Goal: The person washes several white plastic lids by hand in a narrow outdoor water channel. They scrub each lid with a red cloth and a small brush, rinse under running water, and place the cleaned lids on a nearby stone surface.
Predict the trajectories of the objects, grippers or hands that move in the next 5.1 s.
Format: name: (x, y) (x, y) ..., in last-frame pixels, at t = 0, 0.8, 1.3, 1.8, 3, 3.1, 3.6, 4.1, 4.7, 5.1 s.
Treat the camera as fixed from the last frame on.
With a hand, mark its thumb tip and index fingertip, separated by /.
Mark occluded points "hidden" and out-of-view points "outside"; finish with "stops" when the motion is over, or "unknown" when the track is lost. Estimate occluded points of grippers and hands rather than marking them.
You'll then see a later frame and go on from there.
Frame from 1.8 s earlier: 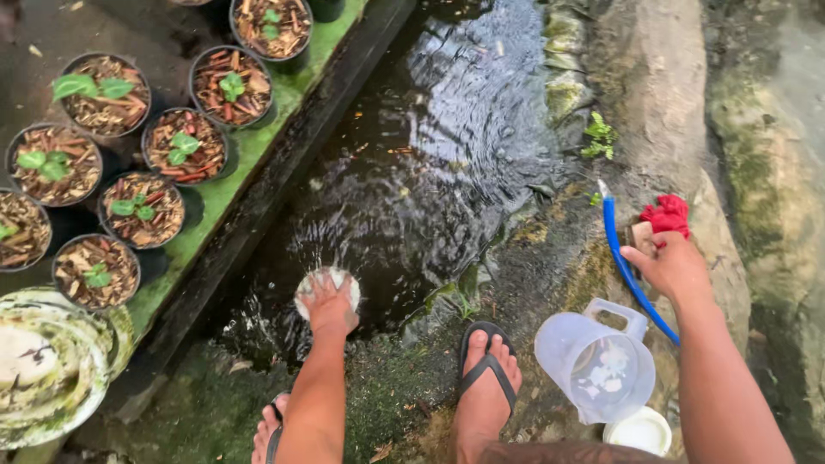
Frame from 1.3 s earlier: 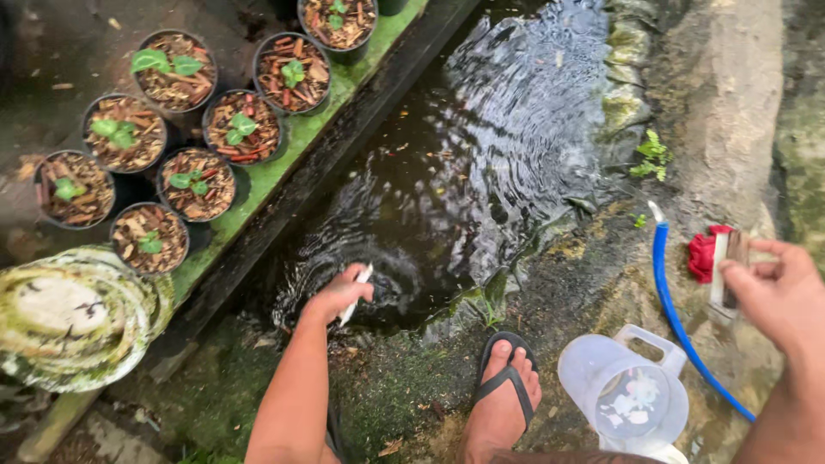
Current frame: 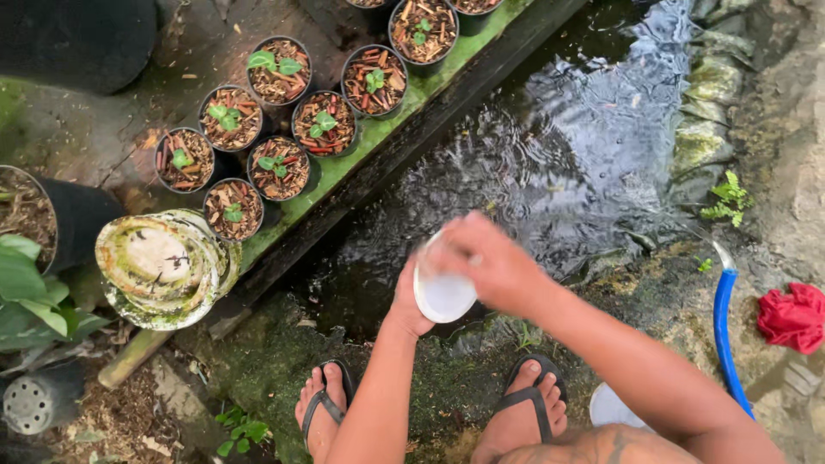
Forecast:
round white plastic lid: (445, 281) (460, 274) (460, 279) (460, 284) (436, 274) (438, 256) (447, 275) (450, 282) stops
small scrub brush: (447, 256) (464, 264) (479, 241) (463, 286) (442, 224) (428, 298) (475, 219) (458, 268) (482, 238) (474, 249)
left hand: (428, 255)/(446, 243) (449, 249)/(467, 231) (454, 252)/(470, 235) (455, 260)/(471, 245) (409, 270)/(434, 231) (406, 277)/(436, 231) (414, 277)/(445, 234) (437, 277)/(462, 239) (441, 286)/(459, 249) (434, 282)/(457, 248)
right hand: (445, 263)/(433, 249) (481, 263)/(470, 247) (481, 266)/(473, 254) (484, 284)/(464, 279) (472, 237)/(443, 228) (455, 288)/(434, 295) (488, 234)/(473, 221) (468, 284)/(460, 272) (513, 254)/(480, 244) (498, 251)/(474, 244)

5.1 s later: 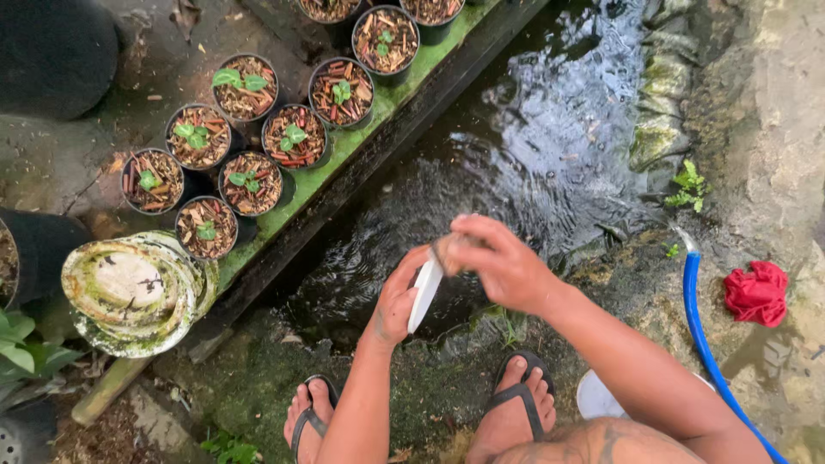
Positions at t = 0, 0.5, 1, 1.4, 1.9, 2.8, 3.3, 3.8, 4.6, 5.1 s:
round white plastic lid: (427, 290) (432, 285) (404, 273) (397, 274) (400, 272) (414, 278) (412, 285) (394, 272) (372, 275) (394, 270)
small scrub brush: (450, 254) (414, 332) (519, 220) (546, 238) (543, 225) (403, 250) (412, 259) (521, 227) (515, 228) (400, 242)
left hand: (413, 290)/(435, 254) (417, 277)/(441, 245) (353, 263)/(392, 241) (355, 273)/(385, 248) (357, 261)/(389, 241) (386, 263)/(415, 227) (397, 273)/(419, 241) (372, 266)/(386, 235) (357, 266)/(359, 249) (363, 266)/(389, 247)
right hand: (474, 255)/(450, 249) (438, 334)/(416, 345) (525, 209)/(515, 204) (547, 216)/(540, 219) (550, 206)/(536, 204) (433, 252)/(403, 258) (442, 257)/(410, 257) (520, 215)/(517, 209) (503, 221)/(511, 212) (404, 259)/(395, 231)

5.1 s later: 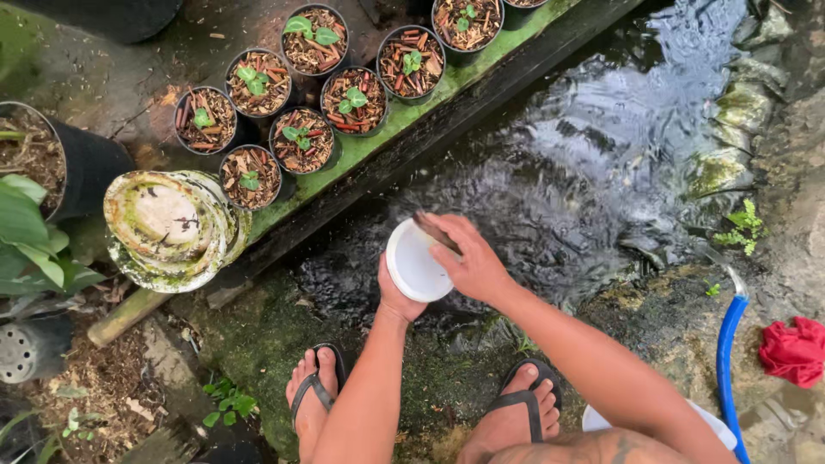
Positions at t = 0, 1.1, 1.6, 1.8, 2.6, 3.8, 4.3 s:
round white plastic lid: (420, 260) (433, 263) (430, 259) (444, 256) (449, 264) (422, 261) (421, 240)
small scrub brush: (437, 233) (461, 236) (524, 242) (486, 205) (452, 276) (555, 259) (482, 207)
left hand: (390, 250)/(420, 236) (404, 260)/(431, 252) (396, 245)/(426, 231) (413, 240)/(445, 226) (438, 244)/(458, 225) (360, 244)/(412, 218) (381, 237)/(414, 215)
right hand: (439, 251)/(434, 221) (472, 243)/(462, 230) (531, 225)/(529, 211) (497, 199)/(485, 180) (457, 281)/(436, 282) (559, 240)/(555, 241) (497, 206)/(487, 180)

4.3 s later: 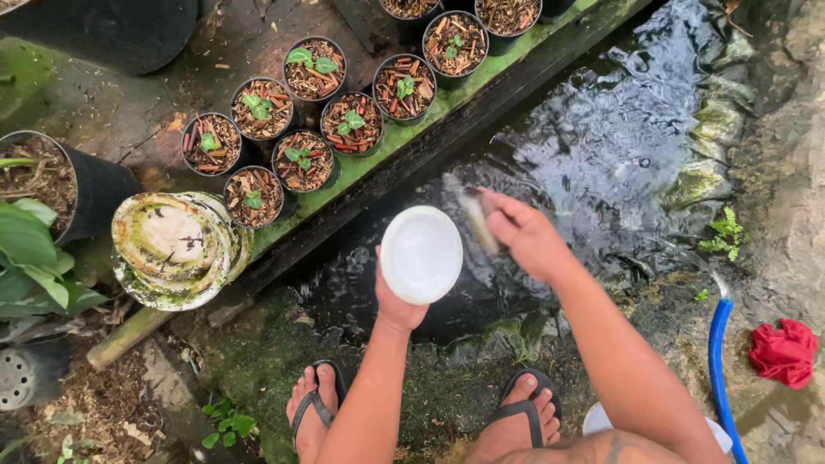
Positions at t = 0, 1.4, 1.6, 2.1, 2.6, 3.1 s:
round white plastic lid: (421, 254) (485, 293) (466, 287) (445, 274) (456, 282) (447, 284)
small scrub brush: (480, 222) (531, 221) (544, 249) (480, 263) (472, 303) (501, 240)
left hand: (383, 251)/(415, 230) (471, 318)/(492, 257) (455, 317)/(469, 242) (446, 317)/(444, 245) (450, 327)/(464, 262) (438, 316)/(447, 246)
right hand: (494, 221)/(484, 196) (549, 244)/(533, 218) (548, 240)/(547, 230) (503, 279)/(489, 260) (487, 318)/(464, 323) (508, 242)/(500, 216)

